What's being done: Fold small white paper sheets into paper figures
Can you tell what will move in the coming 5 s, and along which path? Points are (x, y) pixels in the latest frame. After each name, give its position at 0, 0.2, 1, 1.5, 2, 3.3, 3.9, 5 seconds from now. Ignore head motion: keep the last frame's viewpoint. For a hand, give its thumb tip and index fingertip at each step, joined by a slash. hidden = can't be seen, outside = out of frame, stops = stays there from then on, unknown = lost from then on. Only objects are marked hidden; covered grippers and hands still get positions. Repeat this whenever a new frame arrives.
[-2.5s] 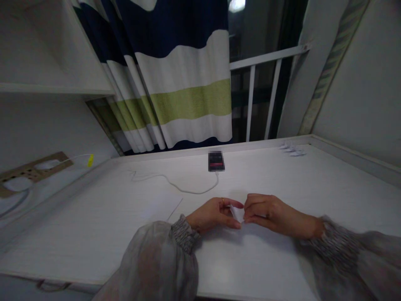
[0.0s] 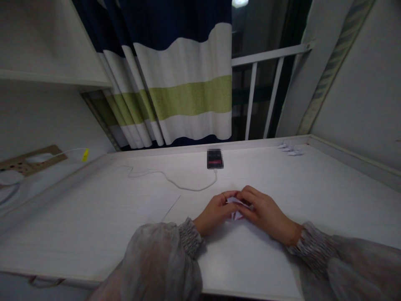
left hand: (241, 210)/(245, 197) (243, 217)/(247, 197) (243, 211)/(249, 201) (239, 199)/(245, 194) (241, 202)/(247, 201) (242, 202)/(243, 204) stops
right hand: (237, 204)/(236, 205) (238, 201)/(234, 203) (238, 201)/(238, 206) (238, 198)/(237, 204) (241, 196)/(240, 202) (241, 192)/(241, 200) stops

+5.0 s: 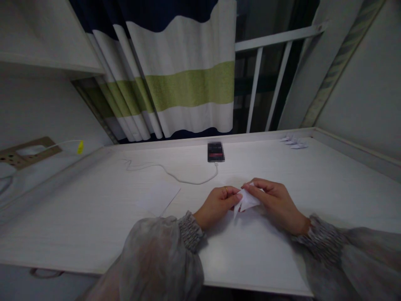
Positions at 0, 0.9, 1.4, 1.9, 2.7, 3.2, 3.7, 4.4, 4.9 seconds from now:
folded white origami paper: (246, 200) (249, 197) (246, 203) (235, 191) (232, 191) (235, 194) (235, 194) (236, 195) (239, 202)
left hand: (247, 196)/(246, 200) (251, 216)/(250, 195) (246, 199)/(248, 202) (238, 188)/(234, 188) (238, 188)/(232, 187) (242, 192)/(236, 190) (239, 186)/(238, 192) (248, 198)/(239, 191) (249, 205)/(241, 201)
right hand: (245, 185)/(245, 196) (248, 180)/(246, 192) (245, 186)/(244, 199) (246, 183)/(238, 190) (244, 194)/(229, 190) (242, 189)/(233, 187) (238, 190)/(236, 191) (239, 190)/(244, 195) (241, 188)/(237, 192)

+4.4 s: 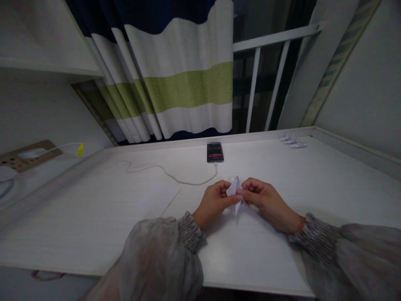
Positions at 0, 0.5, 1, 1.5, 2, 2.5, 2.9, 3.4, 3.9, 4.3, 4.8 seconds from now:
folded white origami paper: (235, 195) (238, 202) (237, 204) (236, 204) (236, 204) (237, 202) (234, 197) (237, 197) (235, 195) (234, 196) (237, 201)
left hand: (247, 198)/(238, 191) (248, 204)/(240, 201) (248, 206)/(240, 202) (245, 207)/(239, 203) (244, 207)/(238, 203) (246, 203)/(238, 200) (243, 197)/(229, 185) (241, 190)/(236, 193) (238, 188)/(230, 186) (242, 202)/(235, 192) (243, 202)/(230, 189)
right hand: (237, 190)/(243, 195) (239, 188)/(236, 192) (240, 187)/(239, 193) (241, 186)/(245, 195) (242, 183)/(241, 190) (241, 185)/(239, 191) (237, 188)/(238, 194) (238, 188)/(241, 188) (237, 189)/(240, 191) (240, 185)/(241, 182) (237, 195)/(244, 203)

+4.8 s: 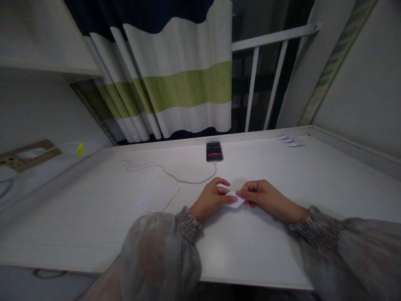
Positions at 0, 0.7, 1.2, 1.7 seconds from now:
left hand: (241, 200)/(229, 187) (235, 201)/(227, 192) (228, 199)/(219, 190) (226, 205)/(231, 201)
right hand: (235, 193)/(242, 201) (238, 194)/(247, 207) (238, 194)/(247, 205) (239, 199)/(239, 203)

